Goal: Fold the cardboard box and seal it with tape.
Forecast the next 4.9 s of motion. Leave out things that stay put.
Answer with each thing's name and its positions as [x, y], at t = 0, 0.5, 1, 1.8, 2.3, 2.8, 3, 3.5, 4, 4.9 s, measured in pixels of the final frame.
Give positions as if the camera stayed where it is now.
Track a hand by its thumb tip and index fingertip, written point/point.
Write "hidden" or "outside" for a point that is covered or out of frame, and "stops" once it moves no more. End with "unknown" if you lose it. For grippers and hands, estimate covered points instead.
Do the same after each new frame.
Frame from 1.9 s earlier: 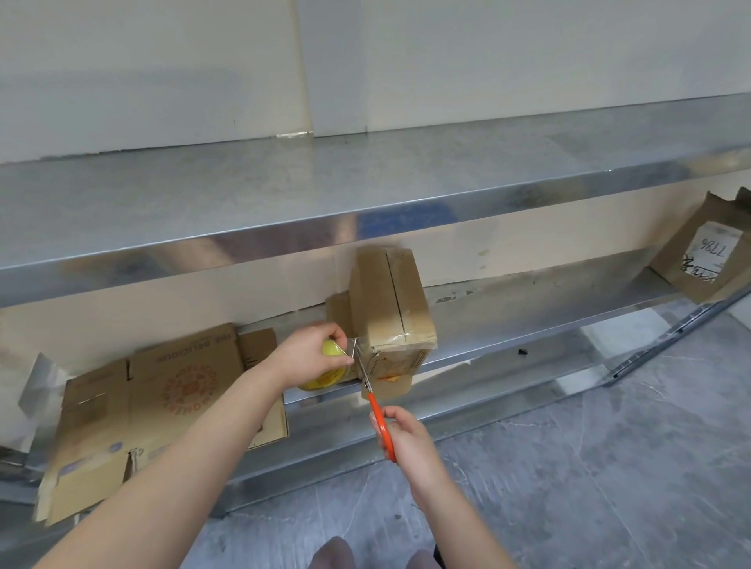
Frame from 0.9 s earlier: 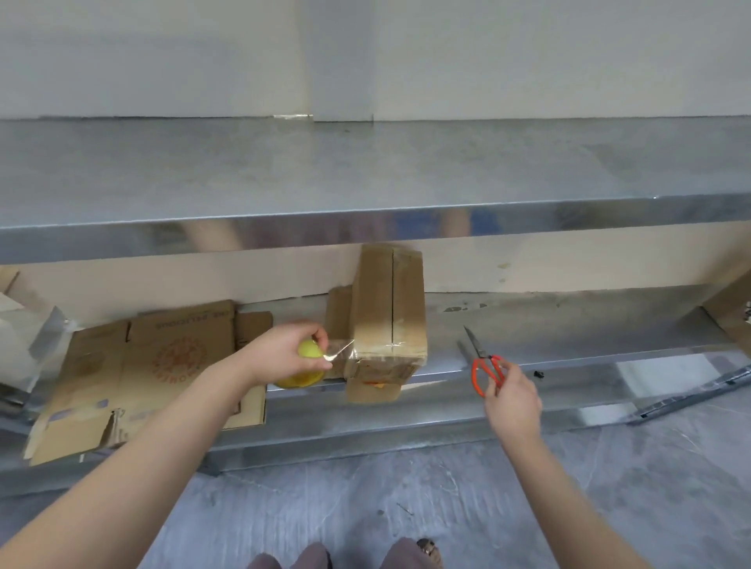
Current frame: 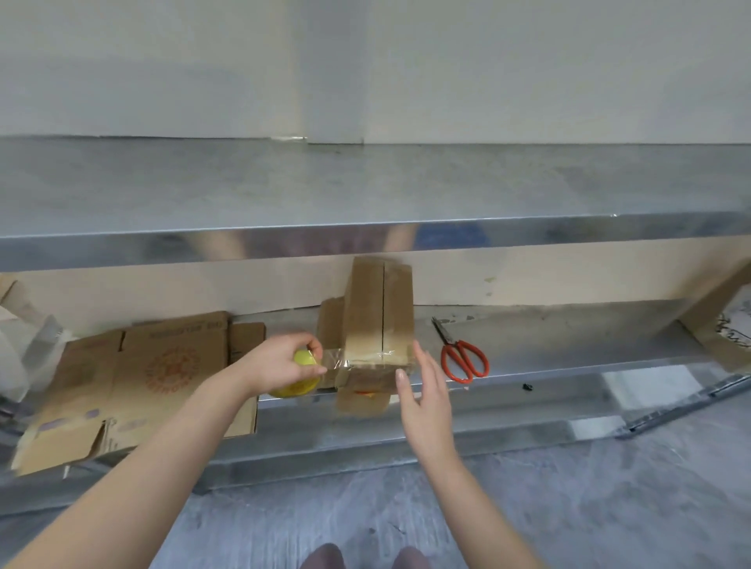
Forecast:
yellowish tape roll: [297, 373] [276, 368] [247, 377] [226, 392] [215, 366] [234, 370] stops
left hand: [325, 368]/[319, 359] [304, 367]/[299, 357] [278, 377]/[269, 364] [252, 401]/[260, 372] [238, 395]/[243, 348] [253, 398]/[260, 356] [251, 412]/[260, 367] [259, 394]/[257, 361] [349, 411]/[348, 366] [360, 363]/[351, 342]
right hand: [399, 371]/[410, 343] [376, 351]/[393, 331] [379, 351]/[397, 328] [262, 381]/[266, 385] [243, 400]/[252, 410] [279, 382]/[283, 389] [279, 377]/[286, 385] [269, 391]/[281, 366] [363, 407]/[373, 369] [388, 360]/[398, 355]

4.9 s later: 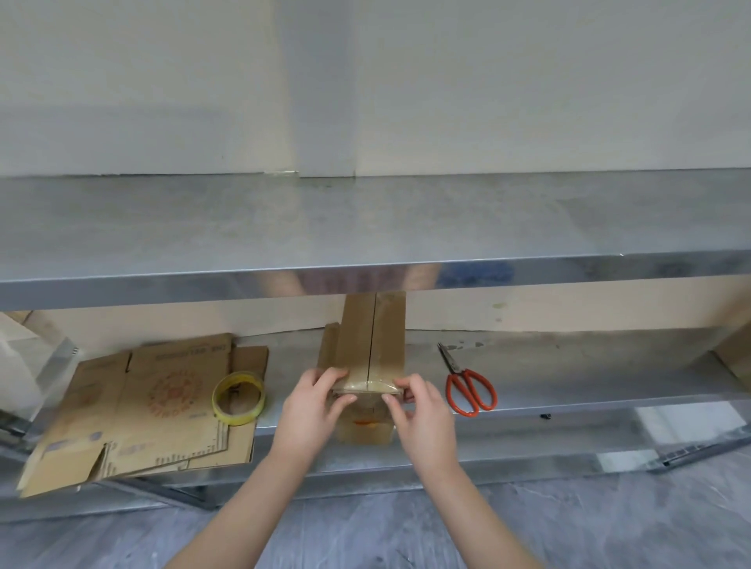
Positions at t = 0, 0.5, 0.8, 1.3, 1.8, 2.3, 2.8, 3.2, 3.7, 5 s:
narrow plain cardboard box: [371, 358] [376, 358] [370, 359] [377, 358] [375, 393] [373, 396] [375, 369] [366, 369] [375, 373] [728, 372]
left hand: [355, 396]/[347, 373] [337, 402]/[359, 365] [347, 399]/[351, 365] [358, 373]/[342, 339] [370, 406]/[343, 363] [331, 348]/[329, 335] [351, 416]/[326, 352] [345, 419]/[325, 377] [310, 416]/[310, 369] outside/[718, 386]
right hand: [385, 394]/[395, 389] [402, 402]/[404, 382] [392, 398]/[397, 382] [396, 364]/[413, 346] [385, 400]/[403, 379] [441, 357]/[420, 369] [396, 416]/[418, 376] [369, 439]/[403, 376] [376, 436]/[411, 375] outside

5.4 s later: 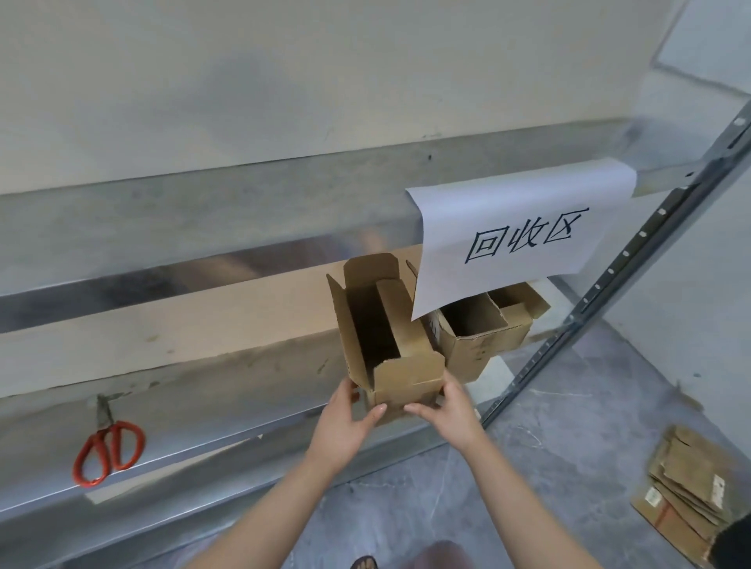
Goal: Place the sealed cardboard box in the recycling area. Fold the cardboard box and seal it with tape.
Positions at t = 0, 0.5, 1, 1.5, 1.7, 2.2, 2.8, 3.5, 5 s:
left hand: [388, 403]/[366, 376] [392, 396]/[374, 368] [311, 483]/[302, 437] outside outside outside outside outside outside
right hand: [403, 406]/[420, 361] [420, 390]/[440, 374] [360, 458]/[368, 407] outside outside outside outside outside outside/[10, 442]

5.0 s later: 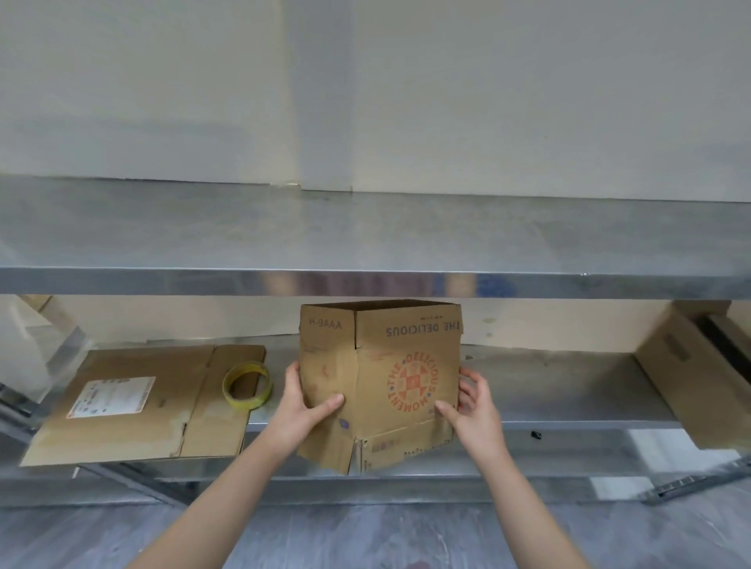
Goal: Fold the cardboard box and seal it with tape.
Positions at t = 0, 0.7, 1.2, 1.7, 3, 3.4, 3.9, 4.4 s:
cardboard box with red round logo: [379, 384] [387, 371] [383, 379] [400, 390] [383, 381] stops
left hand: [347, 396]/[312, 356] [356, 379]/[330, 340] [355, 370]/[339, 347] [375, 389]/[359, 350] [348, 372]/[335, 336] [239, 407]/[230, 382] [232, 413]/[235, 399] [223, 425]/[226, 413]
right hand: [435, 406]/[457, 372] [424, 398]/[445, 356] [418, 372]/[425, 356] [432, 395]/[438, 345] [392, 373]/[388, 343] [266, 406]/[263, 369] [249, 414]/[277, 405] [251, 431]/[266, 417]

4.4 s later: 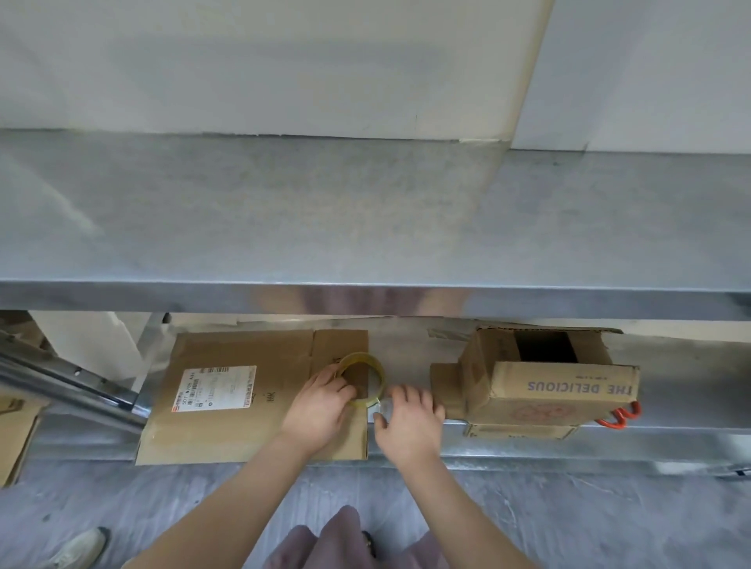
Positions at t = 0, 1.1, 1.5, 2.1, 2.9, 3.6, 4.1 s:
yellowish tape roll: [360, 379] [348, 385] [377, 403] [500, 458] [487, 364] [485, 370] [516, 345]
cardboard box with red round logo: [546, 384] [546, 384] [546, 384] [546, 384] [546, 384] [553, 388] [560, 391]
left hand: [342, 423]/[346, 411] [348, 405]/[345, 394] [374, 431]/[370, 420] [557, 490]/[523, 429] [533, 360]/[504, 333] [525, 374]/[510, 347] [558, 344]/[527, 319]
right hand: [375, 432]/[387, 416] [374, 404]/[381, 398] [413, 416]/[418, 425] [574, 430]/[577, 443] [636, 350]/[632, 363] [604, 363]/[615, 377] [620, 347]/[635, 364]

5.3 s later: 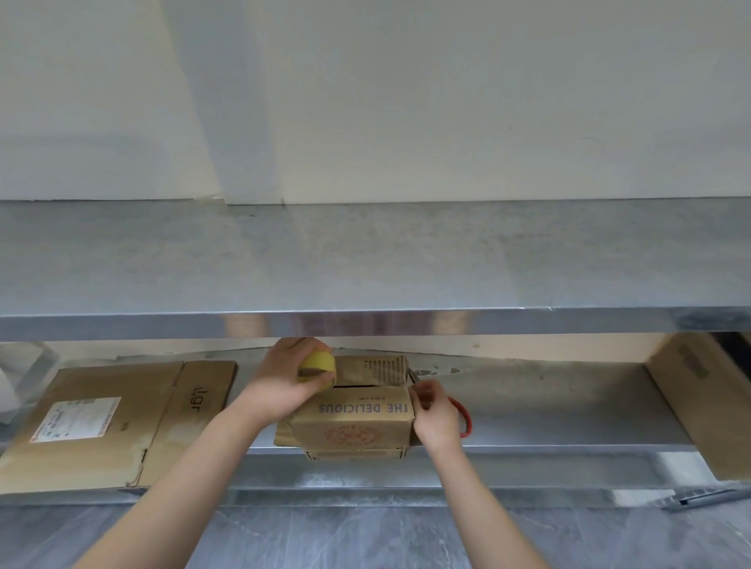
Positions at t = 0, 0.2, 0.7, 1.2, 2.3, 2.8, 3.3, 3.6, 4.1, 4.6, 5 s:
red-handled scissors: [458, 411] [458, 411] [458, 411] [458, 411] [458, 411] [458, 411] [458, 411] [458, 411] [458, 411] [435, 406] [440, 449]
yellowish tape roll: [315, 367] [314, 367] [314, 368] [304, 376] [252, 388] [257, 393] [241, 403] [242, 407] [253, 410] [243, 413] [236, 415]
left hand: [332, 373]/[330, 353] [332, 373]/[330, 354] [335, 376]/[331, 356] [324, 376]/[315, 352] [276, 386]/[272, 374] [279, 401]/[277, 386] [257, 398]/[261, 378] [262, 401]/[266, 387] [272, 407]/[271, 388] [268, 405]/[263, 392] [262, 405]/[260, 388]
right hand: [410, 390]/[413, 389] [410, 404]/[426, 374] [383, 418]/[407, 368] [375, 411]/[397, 365] [370, 413]/[388, 368] [361, 412]/[383, 367] [361, 412]/[386, 368] [364, 413]/[386, 365] [436, 414]/[447, 394] [455, 468]/[460, 440] [437, 493]/[451, 473]

